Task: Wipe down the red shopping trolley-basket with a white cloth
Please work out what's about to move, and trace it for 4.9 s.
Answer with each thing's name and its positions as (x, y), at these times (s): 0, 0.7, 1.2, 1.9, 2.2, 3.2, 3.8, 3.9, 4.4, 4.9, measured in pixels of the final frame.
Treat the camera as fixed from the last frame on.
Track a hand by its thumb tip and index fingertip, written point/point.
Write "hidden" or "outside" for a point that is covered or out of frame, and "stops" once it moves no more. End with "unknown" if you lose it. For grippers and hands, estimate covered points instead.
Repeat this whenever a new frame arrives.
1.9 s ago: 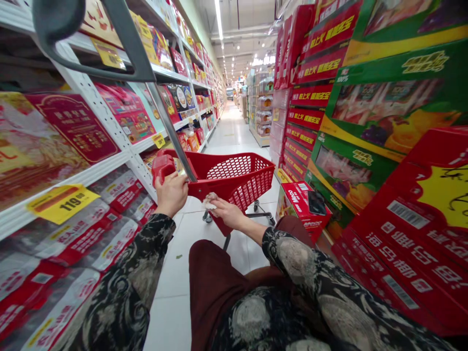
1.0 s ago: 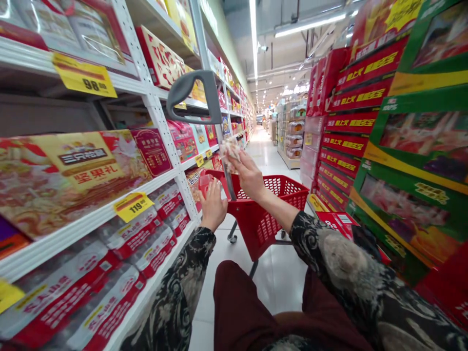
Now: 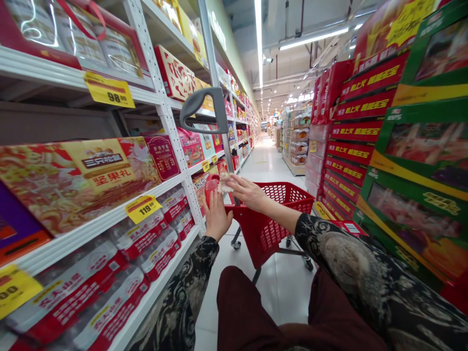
red shopping trolley: (262, 216) (259, 218) (259, 215) (260, 214) (265, 213) (266, 212) (271, 210) (273, 211) (270, 210) (278, 212)
white cloth: (225, 184) (223, 196) (254, 209) (255, 205) (264, 204) (273, 197) (290, 195) (287, 197) (294, 196) (296, 196)
left hand: (229, 211)/(221, 192) (224, 215)/(219, 196) (224, 213)/(224, 201) (231, 212)/(229, 204) (247, 212)/(243, 203) (265, 206)/(260, 195) (283, 208)/(272, 198) (285, 209)/(273, 195) (266, 204)/(261, 192) (277, 206)/(270, 193)
right hand: (234, 195)/(225, 193) (232, 205)/(222, 202) (260, 216)/(250, 207) (261, 213)/(252, 200) (267, 209)/(261, 194) (279, 201)/(269, 192) (297, 203)/(284, 194) (294, 205)/(280, 196) (301, 205)/(289, 194) (303, 205)/(289, 191)

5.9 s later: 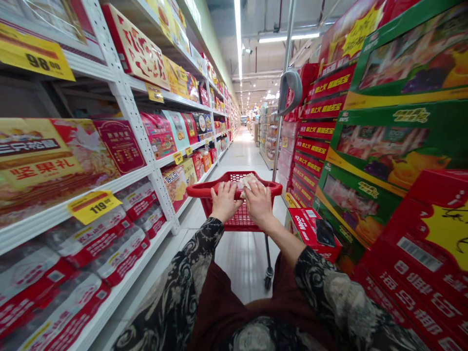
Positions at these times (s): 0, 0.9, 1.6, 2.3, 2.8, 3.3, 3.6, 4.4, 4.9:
white cloth: (247, 184) (263, 182) (241, 181) (241, 182) (229, 184) (222, 185) (243, 184) (222, 186) (227, 185)
left hand: (240, 198)/(237, 185) (238, 201)/(238, 184) (234, 202)/(235, 184) (246, 187)/(245, 173) (232, 186)/(230, 177) (224, 188)/(223, 178) (241, 192)/(245, 180) (224, 191)/(226, 182) (227, 188)/(229, 180)
right hand: (247, 196)/(242, 188) (262, 190)/(258, 182) (246, 195)/(239, 185) (248, 189)/(247, 170) (259, 195)/(256, 182) (259, 198)/(255, 185) (261, 199)/(255, 185) (263, 200)/(256, 185) (253, 185)/(252, 178)

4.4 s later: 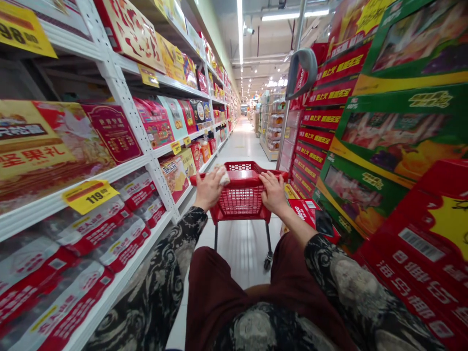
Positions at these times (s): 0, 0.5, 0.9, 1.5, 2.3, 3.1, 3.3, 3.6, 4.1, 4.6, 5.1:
red shopping trolley: (241, 191) (242, 185) (244, 181) (245, 175) (248, 169) (246, 169) (247, 169) (246, 168) (243, 168) (240, 172) (239, 171)
white cloth: (222, 176) (227, 175) (224, 175) (230, 171) (243, 170) (244, 171) (246, 172) (256, 173) (251, 175) (240, 180) (272, 173)
left hand: (224, 181)/(226, 172) (228, 179)/(230, 170) (225, 176)/(226, 169) (230, 174)/(232, 168) (243, 173)/(245, 167) (244, 174)/(246, 169) (245, 172)/(248, 171) (256, 173)/(258, 170) (252, 177)/(252, 174) (241, 181)/(242, 176) (269, 176)/(272, 169)
right hand: (264, 190)/(257, 176) (255, 175)/(253, 168) (260, 171)/(257, 166) (260, 171)/(256, 165) (261, 164)/(258, 159) (267, 168)/(262, 165) (269, 168)/(265, 165) (278, 165)/(273, 163) (270, 171)/(265, 171) (276, 171)/(272, 167) (277, 171)/(273, 165)

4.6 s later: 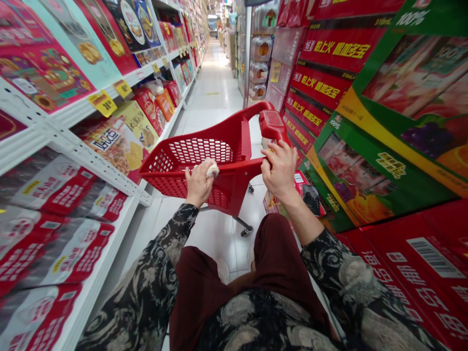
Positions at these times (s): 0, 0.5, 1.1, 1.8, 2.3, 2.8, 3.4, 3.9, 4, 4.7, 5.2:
white cloth: (211, 170) (258, 162) (257, 154) (271, 142) (257, 164) (247, 170) (242, 168) (244, 165) (234, 167) (241, 162) (260, 156)
left hand: (213, 172)/(213, 162) (255, 168)/(259, 155) (253, 150)/(260, 135) (243, 176)/(245, 161) (242, 179)/(243, 160) (243, 180)/(242, 160) (239, 183)/(236, 164) (239, 185)/(235, 165) (237, 185)/(232, 165) (232, 187)/(229, 167) (233, 188)/(230, 166)
right hand: (266, 160)/(259, 152) (266, 160)/(261, 149) (249, 161)/(251, 137) (267, 148)/(261, 143) (260, 167)/(253, 157) (247, 176)/(241, 165) (237, 173)/(238, 159) (244, 168)/(243, 159) (234, 170)/(233, 162) (236, 175)/(230, 167) (248, 171)/(246, 159)

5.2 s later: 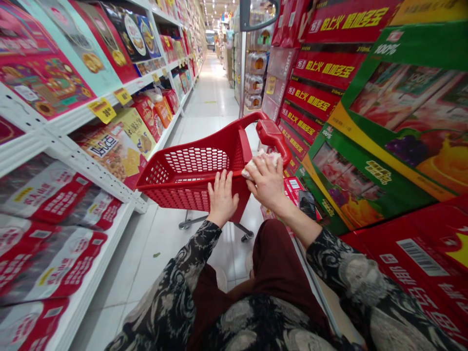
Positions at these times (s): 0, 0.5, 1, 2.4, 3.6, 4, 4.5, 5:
red shopping trolley: (209, 173) (208, 174) (210, 171) (201, 175) (202, 183) (200, 185) (201, 185) (204, 184)
white cloth: (260, 164) (263, 162) (258, 159) (239, 169) (227, 176) (241, 174) (236, 175) (239, 171)
left hand: (234, 194)/(231, 172) (234, 193)/(232, 171) (249, 176)/(250, 158) (237, 172)/(239, 162) (224, 178)/(224, 170) (234, 179)/(236, 169) (230, 179)/(233, 170) (240, 177)/(239, 164)
right hand: (249, 178)/(246, 166) (257, 173)/(253, 163) (255, 182)/(249, 163) (251, 170)/(248, 155) (256, 170)/(250, 158) (250, 171)/(245, 164) (245, 174)/(242, 162) (246, 176)/(241, 161)

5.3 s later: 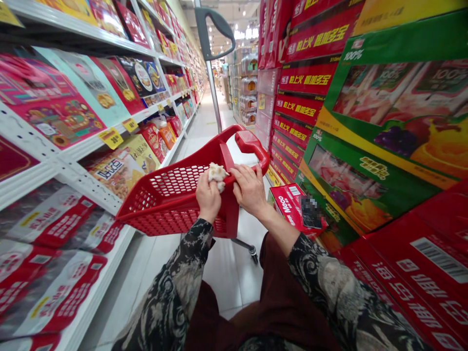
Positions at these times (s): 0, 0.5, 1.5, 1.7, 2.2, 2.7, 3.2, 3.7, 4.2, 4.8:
white cloth: (216, 175) (224, 181) (215, 184) (230, 176) (217, 184) (194, 194) (147, 211) (186, 197) (210, 199) (225, 215)
left hand: (215, 180)/(217, 169) (223, 186)/(225, 174) (211, 191)/(214, 178) (225, 186)/(228, 173) (210, 192)/(212, 179) (189, 202)/(190, 189) (144, 216)/(149, 205) (181, 205)/(185, 192) (206, 204)/(208, 191) (233, 230)/(232, 214)
right hand: (235, 183)/(229, 170) (238, 182)/(229, 170) (242, 176)/(234, 165) (236, 175)/(230, 164) (225, 180)/(219, 171) (230, 184)/(223, 178) (231, 184)/(227, 177) (234, 186)/(225, 176) (226, 195)/(219, 185) (233, 235)/(226, 217)

